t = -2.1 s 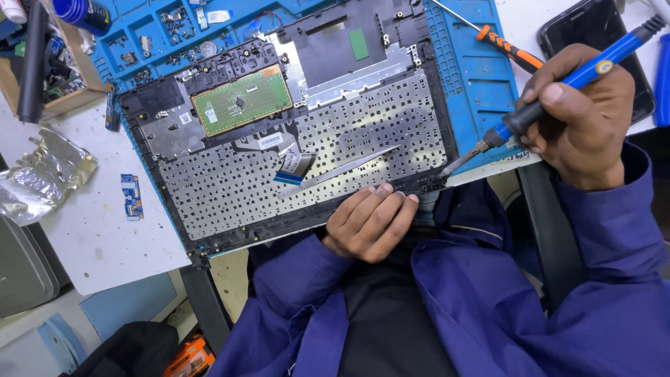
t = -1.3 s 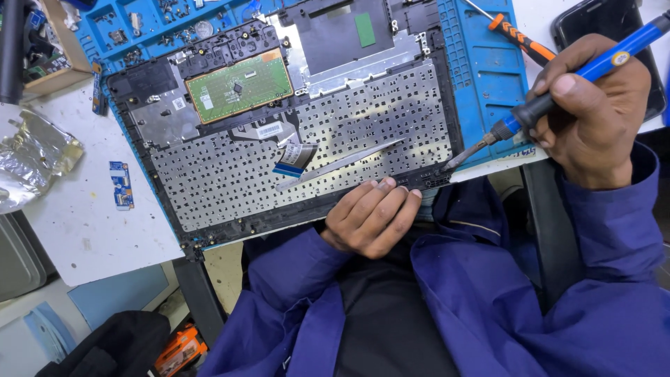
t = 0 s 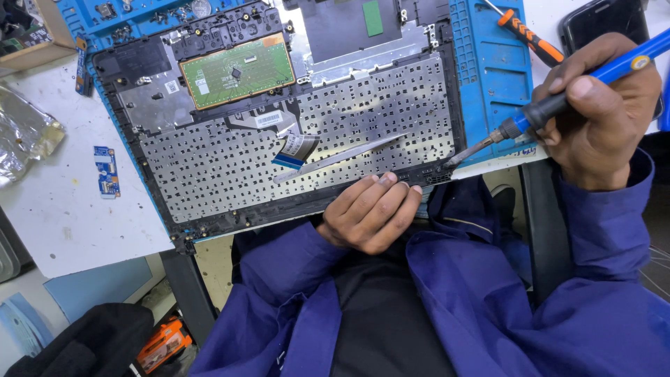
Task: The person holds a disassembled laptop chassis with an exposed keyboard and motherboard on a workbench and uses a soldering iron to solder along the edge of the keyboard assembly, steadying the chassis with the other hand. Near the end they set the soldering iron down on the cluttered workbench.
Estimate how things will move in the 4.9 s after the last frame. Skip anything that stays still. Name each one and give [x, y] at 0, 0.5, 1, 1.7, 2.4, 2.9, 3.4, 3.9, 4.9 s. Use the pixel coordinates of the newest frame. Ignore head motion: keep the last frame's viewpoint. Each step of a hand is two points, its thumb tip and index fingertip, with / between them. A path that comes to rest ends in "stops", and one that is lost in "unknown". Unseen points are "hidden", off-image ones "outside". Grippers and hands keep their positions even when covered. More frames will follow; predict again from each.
blue soldering iron: [555, 105] [550, 102] [568, 96] [558, 101] [550, 109] [549, 112] [546, 114] [546, 113] [546, 104]
right hand: [569, 80]/[560, 86] [561, 74]/[553, 83] [573, 72]/[555, 84] [577, 73]/[551, 83] [568, 82]/[543, 87] [568, 86]/[541, 91] [565, 88]/[539, 93] [566, 86]/[542, 91] [561, 74]/[541, 83]

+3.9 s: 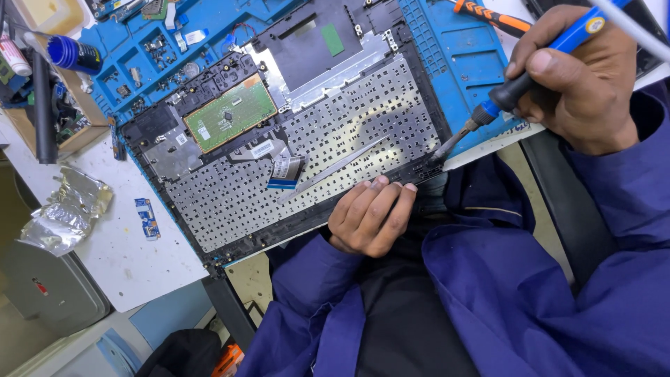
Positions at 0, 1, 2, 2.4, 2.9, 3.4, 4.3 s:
blue soldering iron: [519, 86] [519, 76] [531, 79] [541, 81] [543, 81] [551, 78] [546, 82]
left hand: [410, 187]/[412, 189] [407, 186]/[412, 189] [399, 192]/[405, 191] [393, 196]/[397, 193] stops
right hand: [529, 56]/[514, 64] [524, 44]/[512, 56] [537, 49]/[534, 63] [550, 51]/[549, 58] [549, 54]/[550, 63] [560, 49]/[556, 57] [552, 55]/[552, 62]

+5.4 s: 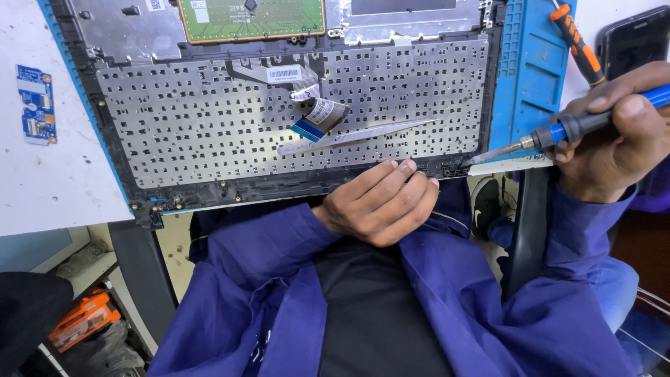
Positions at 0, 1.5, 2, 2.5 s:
blue soldering iron: [593, 123] [225, 374] outside outside
left hand: [434, 185]/[433, 187] [420, 203]/[437, 202] unknown
right hand: [622, 97]/[605, 106] outside/[167, 342] outside [58, 178]/outside

